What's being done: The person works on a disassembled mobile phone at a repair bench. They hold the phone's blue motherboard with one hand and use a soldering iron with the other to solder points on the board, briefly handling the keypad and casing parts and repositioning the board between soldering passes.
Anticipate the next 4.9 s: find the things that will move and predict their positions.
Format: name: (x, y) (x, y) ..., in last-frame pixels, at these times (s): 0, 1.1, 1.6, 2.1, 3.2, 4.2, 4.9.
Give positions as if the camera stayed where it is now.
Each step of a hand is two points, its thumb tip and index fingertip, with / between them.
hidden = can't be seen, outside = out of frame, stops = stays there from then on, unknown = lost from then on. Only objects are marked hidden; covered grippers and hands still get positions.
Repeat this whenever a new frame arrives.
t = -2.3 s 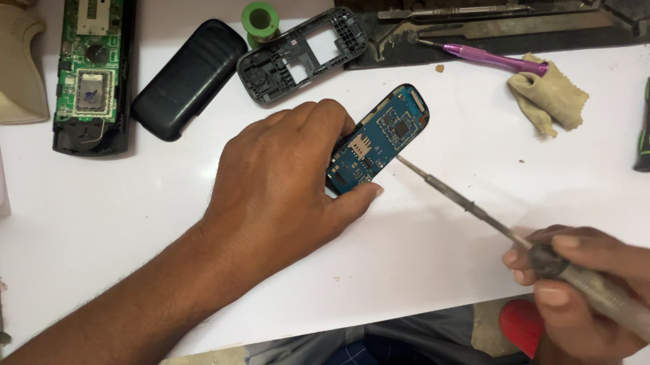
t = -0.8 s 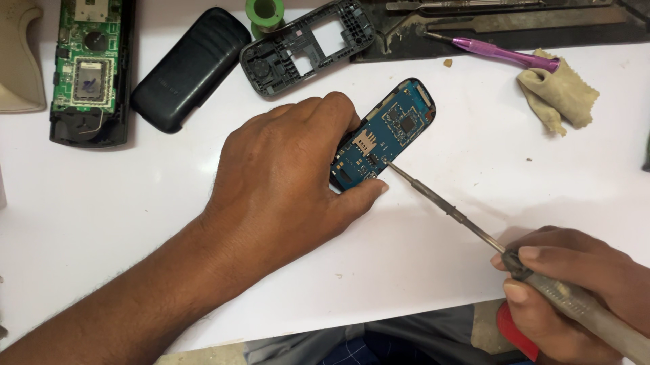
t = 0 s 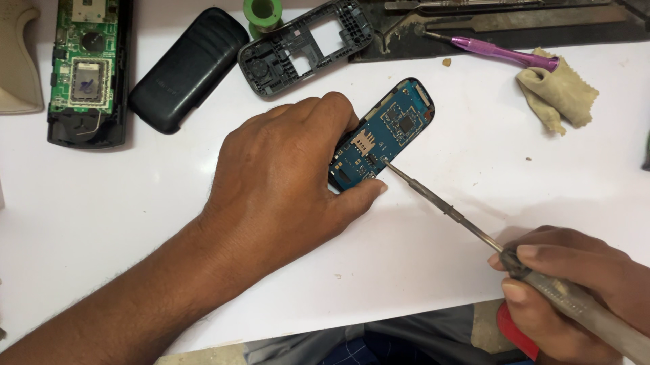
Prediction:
soldering iron with grey handle: (514, 261) (527, 260) (519, 255) (525, 258) (511, 256) stops
right hand: (509, 275)/(535, 244) (522, 270)/(551, 241) (517, 268)/(548, 242) (521, 268)/(552, 240) (515, 274)/(538, 238) (516, 274)/(537, 238) (521, 275)/(543, 240)

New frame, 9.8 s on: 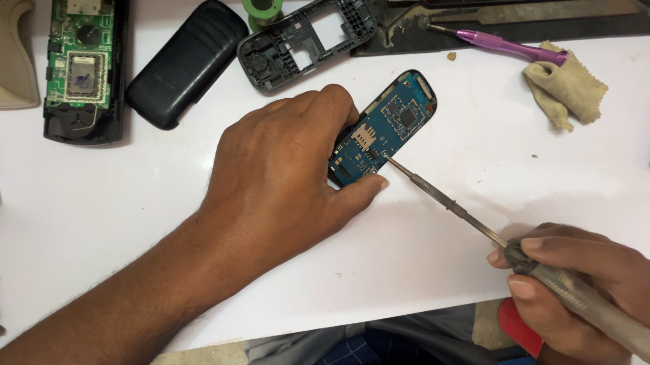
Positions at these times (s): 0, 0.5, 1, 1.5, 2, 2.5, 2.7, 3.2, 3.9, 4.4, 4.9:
soldering iron with grey handle: (518, 255) (518, 255) (520, 255) (519, 250) (520, 249) (521, 253) (517, 249) (537, 252) (537, 255) (629, 220) (627, 213)
left hand: (374, 182)/(343, 139) (373, 182)/(342, 139) (373, 182)/(342, 139) (373, 183)/(341, 141) (373, 182)/(342, 138) (371, 182)/(340, 140) (370, 182)/(339, 139) (371, 182)/(340, 137) (371, 182)/(340, 139) (371, 187)/(339, 138) (380, 203)/(341, 151)
right hand: (523, 272)/(548, 236) (523, 272)/(548, 237) (520, 268)/(546, 233) (524, 265)/(549, 230) (526, 266)/(552, 238) (525, 264)/(547, 236) (524, 263)/(548, 233) (547, 255)/(567, 237) (549, 259)/(568, 239) outside/(612, 219) outside/(608, 221)

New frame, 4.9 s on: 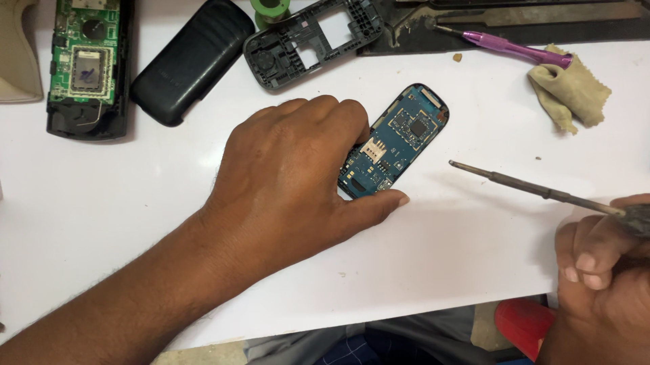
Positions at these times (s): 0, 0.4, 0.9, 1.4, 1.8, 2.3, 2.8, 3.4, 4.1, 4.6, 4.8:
soldering iron with grey handle: (635, 218) (594, 245) (549, 266) (533, 269) (525, 266) (522, 264) (512, 263) (519, 264) (520, 262) stops
left hand: (390, 205)/(352, 152) (384, 202)/(359, 148) (364, 185)/(346, 147) (359, 175)/(358, 131) (363, 175)/(361, 132) (364, 180)/(366, 128) stops
right hand: outside/(616, 226) (625, 258)/(599, 237) (548, 281)/(568, 242) (528, 284)/(550, 251) (523, 283)/(548, 247) (518, 281)/(542, 244) (514, 274)/(538, 241) (521, 277)/(538, 242) (525, 274)/(540, 241) (527, 273)/(545, 240) (534, 273)/(553, 249)

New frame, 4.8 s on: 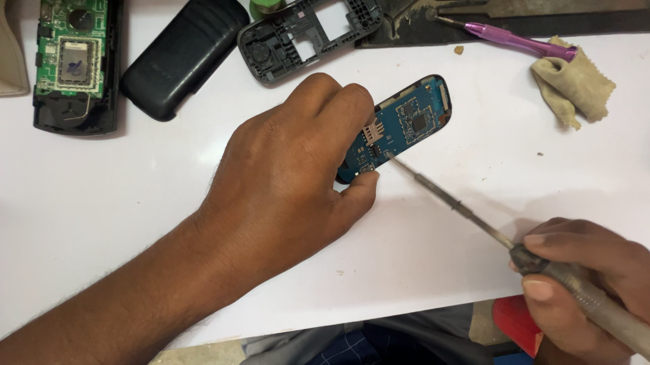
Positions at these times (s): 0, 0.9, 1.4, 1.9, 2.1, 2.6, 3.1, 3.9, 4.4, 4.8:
opened phone with blue motherboard: (391, 130) (376, 112) (371, 119) (393, 117) (373, 104) (380, 108) (380, 112) (380, 97) (408, 115) (407, 119)
soldering iron with grey handle: (526, 258) (550, 249) (547, 219) (519, 229) (523, 234) (529, 234) (532, 234) (561, 239) (562, 253) (558, 237)
left hand: (361, 173)/(361, 121) (350, 156)/(333, 111) (348, 162)/(337, 115) (365, 170)/(365, 118) (354, 152)/(351, 103) (357, 157)/(351, 111) (356, 161)/(343, 118) (325, 104)/(345, 131) (363, 136)/(367, 145) (361, 141)/(365, 150)
right hand: (537, 271)/(556, 247) (560, 254)/(580, 252) (531, 238)/(573, 232) (498, 248)/(547, 225) (501, 248)/(554, 230) (519, 252)/(569, 232) (529, 248)/(573, 240) (567, 261)/(592, 252) (539, 271)/(610, 249) (537, 260)/(595, 247)

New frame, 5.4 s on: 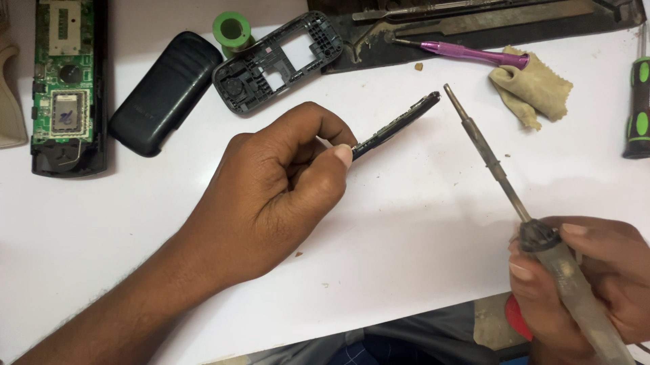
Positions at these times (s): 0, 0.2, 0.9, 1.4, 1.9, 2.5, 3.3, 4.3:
opened phone with blue motherboard: (384, 135) (383, 135) (308, 126) (313, 153) (308, 148) (329, 129) (316, 167) (310, 150)
soldering iron with grey handle: (537, 236) (542, 239) (594, 210) (576, 209) (567, 208) (564, 208) (561, 207) (594, 210)
left hand: (341, 158)/(348, 164) (339, 159)/(346, 165) (326, 182)/(361, 137) (284, 115)/(366, 137) (279, 105)/(347, 165) (301, 164)/(360, 129) (311, 201)/(339, 160) (339, 166)/(308, 80)
right hand: (522, 254)/(578, 235) (528, 255)/(583, 234) (608, 277)/(604, 222) (590, 277)/(583, 228) (572, 258)/(577, 223) (573, 259)/(577, 223) (568, 255)/(572, 222) (586, 250)/(595, 223)

